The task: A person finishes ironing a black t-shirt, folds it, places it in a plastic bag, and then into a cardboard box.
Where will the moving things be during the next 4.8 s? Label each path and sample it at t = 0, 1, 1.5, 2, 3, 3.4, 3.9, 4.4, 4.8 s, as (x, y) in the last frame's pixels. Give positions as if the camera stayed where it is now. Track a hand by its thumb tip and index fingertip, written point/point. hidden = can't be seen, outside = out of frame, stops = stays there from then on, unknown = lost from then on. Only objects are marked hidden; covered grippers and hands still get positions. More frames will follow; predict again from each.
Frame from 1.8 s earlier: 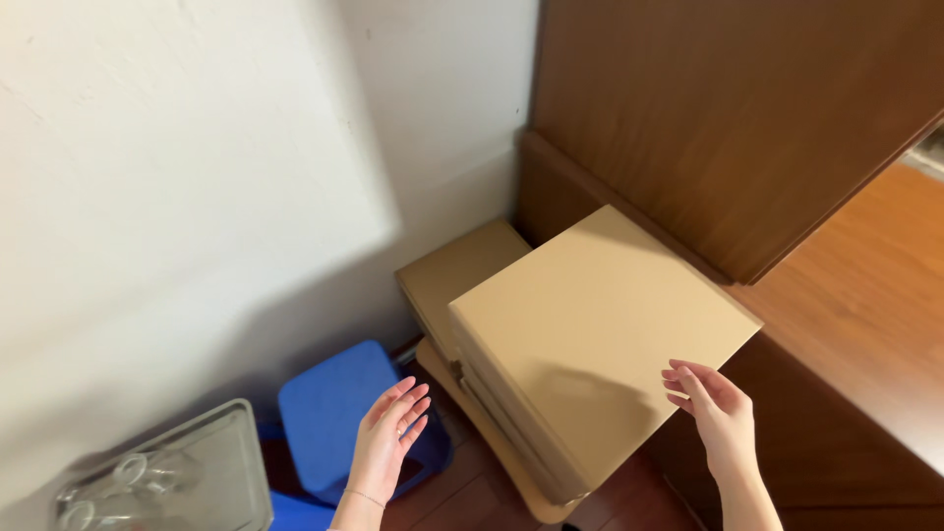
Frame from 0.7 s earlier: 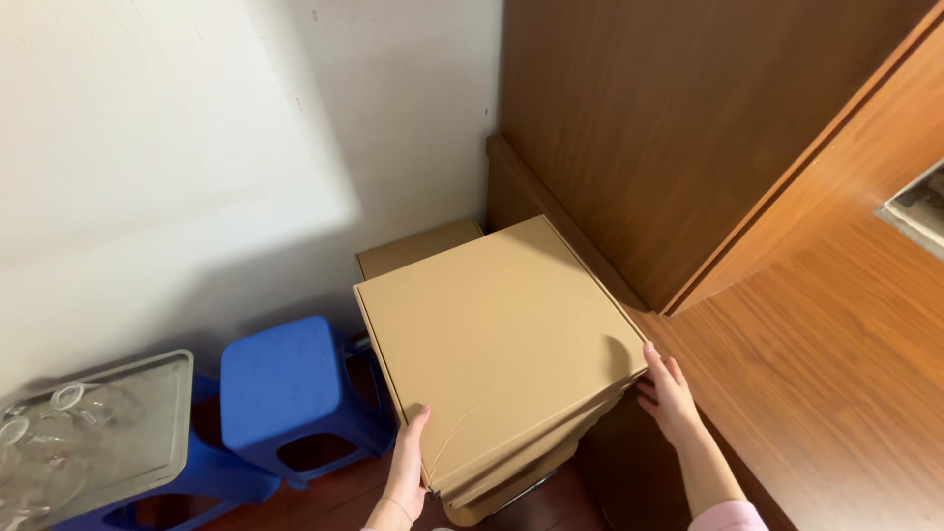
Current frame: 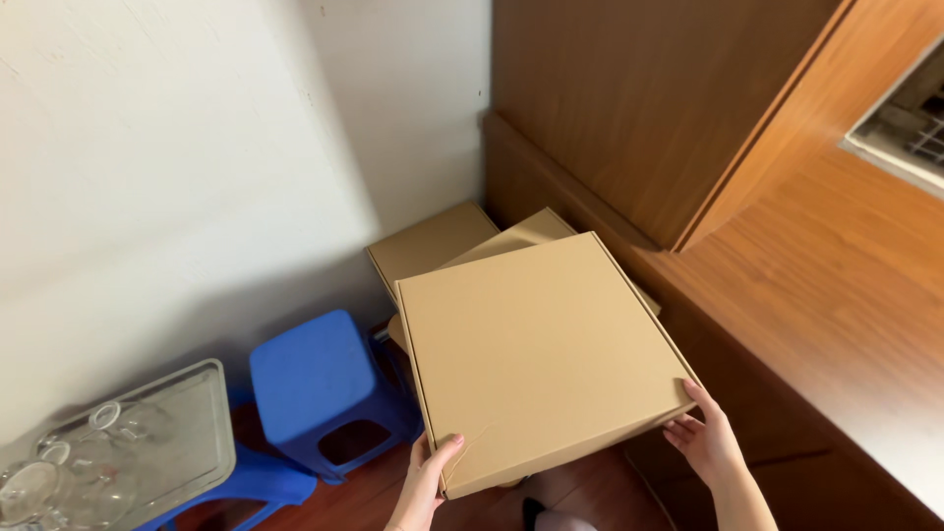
brown cardboard box: (538, 358) (771, 456) (827, 372) (877, 302) (903, 264) (915, 260) (917, 268) outside (939, 203)
left hand: (458, 438)/(442, 423) (602, 449)/(607, 412) (691, 345)/(643, 335) (739, 268)/(714, 262) (763, 238)/(743, 234) (798, 219)/(749, 242) (771, 237)/(737, 232) (907, 78)/(905, 62) (869, 116)/(874, 100)
right hand: (688, 385)/(679, 389) outside outside outside outside outside outside outside outside

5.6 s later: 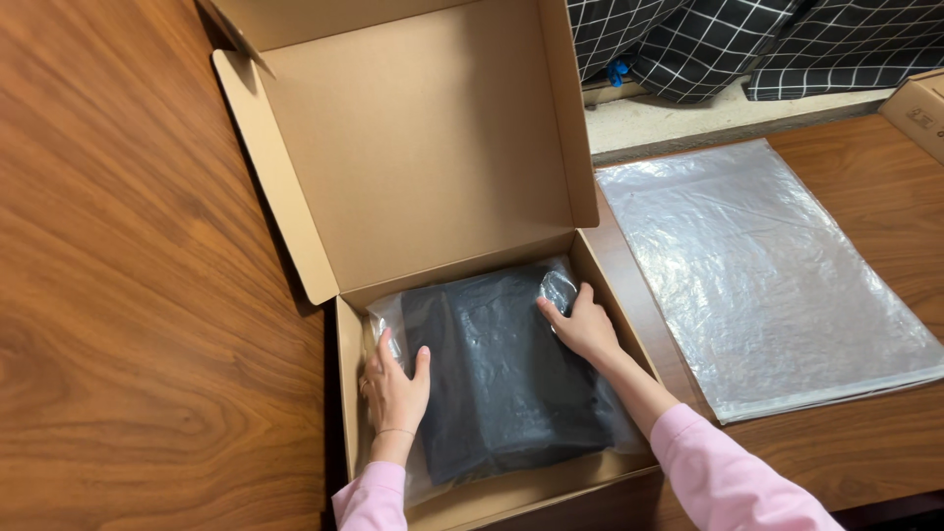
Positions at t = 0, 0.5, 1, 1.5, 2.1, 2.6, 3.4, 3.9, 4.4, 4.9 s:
clear plastic zip bag: (499, 376) (651, 292) outside outside outside outside outside outside outside outside
black pants: (501, 372) (576, 321) outside (867, 47) (784, 193) (772, 176) (733, 203) stops
left hand: (423, 349)/(388, 331) (394, 336)/(391, 334) (643, 191)/(633, 183) (682, 94)/(680, 92) (667, 231)/(640, 233) (693, 214)/(663, 204) (766, 351)/(760, 344) (917, 357)/(917, 344) (923, 357)/(914, 353) (809, 366)/(786, 370)
right hand: (540, 297)/(584, 287) (594, 264)/(579, 268) (940, 131)/(914, 127) (900, 51)/(911, 39) (885, 210)/(855, 214) (839, 211)/(833, 173) outside/(934, 324) outside (940, 352)/(942, 344) (935, 356)/(938, 349)

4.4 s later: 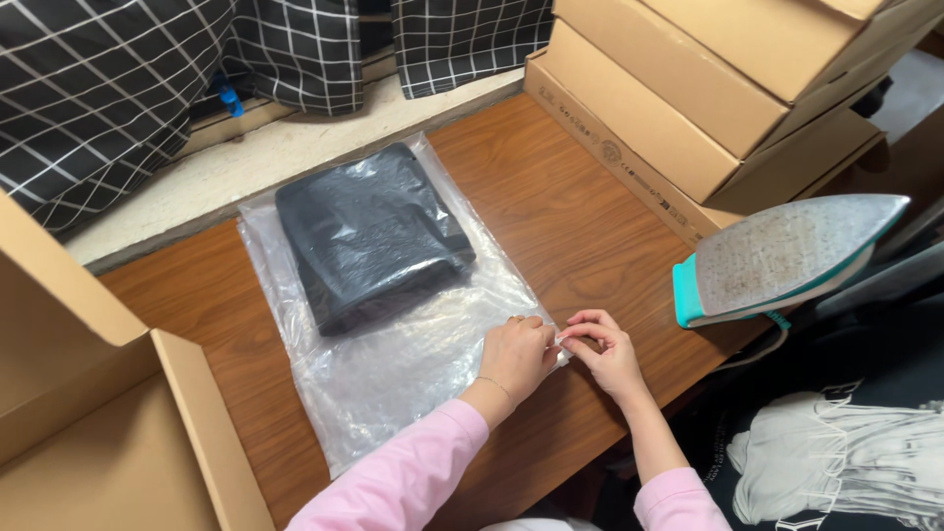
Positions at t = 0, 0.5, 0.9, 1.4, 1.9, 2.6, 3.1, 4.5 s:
clear plastic zip bag: (395, 295) (395, 302) (388, 304) (392, 304) (390, 307) (388, 299) (361, 297) (393, 298)
black pants: (373, 236) (373, 236) (373, 236) (373, 236) (373, 236) (373, 236) (373, 236) (431, 351)
left hand: (552, 351)/(542, 351) (423, 417)/(402, 430) (326, 475)/(307, 494) (349, 472)/(333, 489) (340, 479)/(326, 491) (414, 403)/(403, 406) (399, 418)/(393, 407) (284, 249)/(275, 226)
right hand: (563, 342)/(563, 334) (566, 343)/(566, 337) (564, 347)/(563, 338) (569, 338)/(568, 331) (566, 338)/(567, 331) (564, 335)/(562, 325) (415, 384)/(410, 338) (447, 391)/(455, 391)

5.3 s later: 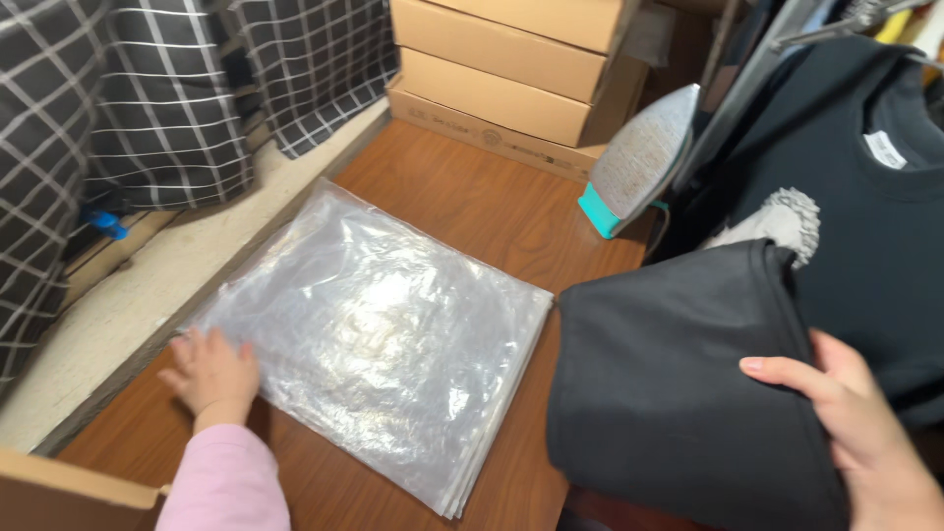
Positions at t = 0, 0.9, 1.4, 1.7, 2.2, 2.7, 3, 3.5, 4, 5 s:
clear plastic zip bag: (381, 336) (362, 271) (362, 271) (362, 271) (362, 271) (336, 272) (326, 269) (379, 289) (408, 316) (397, 333)
black pants: (690, 386) (394, 309) (371, 293) (289, 216) (391, 325) (385, 320) stops
left hand: (246, 343)/(219, 335) (329, 337)/(333, 348) (291, 299)/(300, 318) (205, 246)/(215, 274) (335, 352)/(332, 383) (305, 278)/(273, 262) (260, 290)/(243, 280) (263, 378)/(239, 348) (412, 486)/(365, 460) (447, 523)/(438, 507)
right hand: (748, 365)/(751, 346) (415, 242)/(409, 247) (373, 225)/(382, 234) (349, 159)/(339, 158) (416, 266)/(419, 243) (304, 272)/(279, 251) (311, 237)/(290, 225) (413, 244)/(391, 228) (535, 292)/(519, 284) (475, 475)/(459, 473)

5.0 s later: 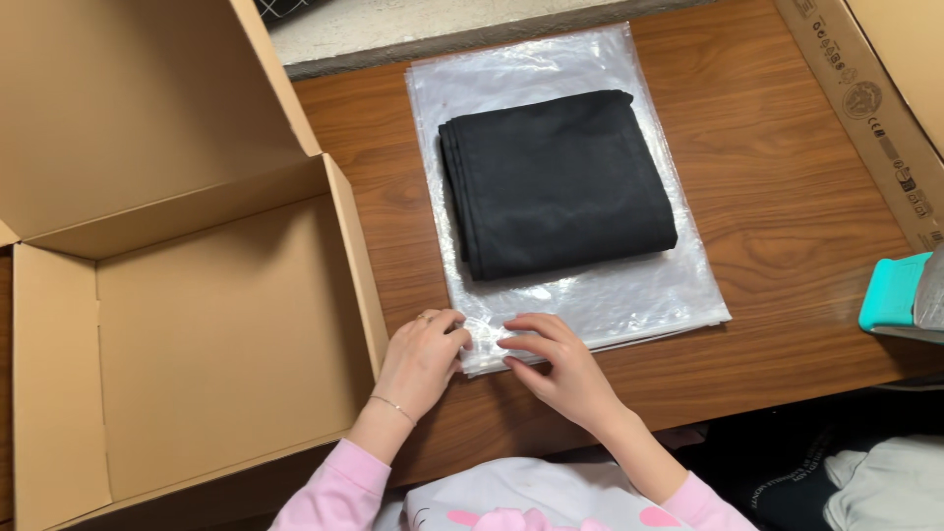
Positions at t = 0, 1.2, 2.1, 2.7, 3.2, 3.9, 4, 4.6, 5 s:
clear plastic zip bag: (561, 199) (535, 206) (528, 201) stops
black pants: (556, 184) (556, 184) (556, 184) (563, 188) (603, 293) outside outside outside outside
left hand: (459, 367)/(463, 352) (460, 333)/(459, 341) (469, 270)/(462, 281) (512, 158)/(469, 161) (516, 285)/(508, 216) outside outside outside outside
right hand: (507, 362)/(498, 348) (603, 321)/(598, 316) (670, 254)/(686, 217) (639, 177)/(636, 179) (694, 386)/(719, 339) outside outside outside outside

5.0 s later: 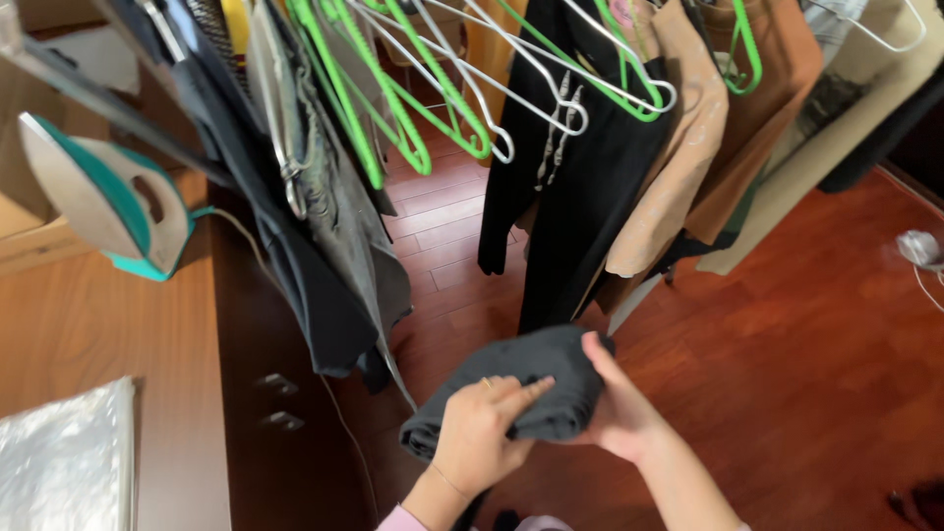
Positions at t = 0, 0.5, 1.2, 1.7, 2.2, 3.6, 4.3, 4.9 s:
black pants: (513, 383) (524, 359) (467, 332) (504, 364) (454, 317) (446, 358) (423, 370) (494, 367)
left hand: (526, 428)/(553, 381) (437, 325)/(430, 319) (476, 401)/(478, 385) (425, 323)/(431, 345) (439, 349)/(470, 315) (414, 308)/(413, 309) (450, 396)/(457, 344) (387, 349)/(378, 330)
right hand: (591, 334)/(536, 360) (566, 374)/(560, 362) (520, 337)/(483, 339) (546, 405)/(530, 389) (501, 378)/(495, 367) (483, 400)/(479, 385) (495, 372)/(520, 337) (628, 298)/(633, 295)

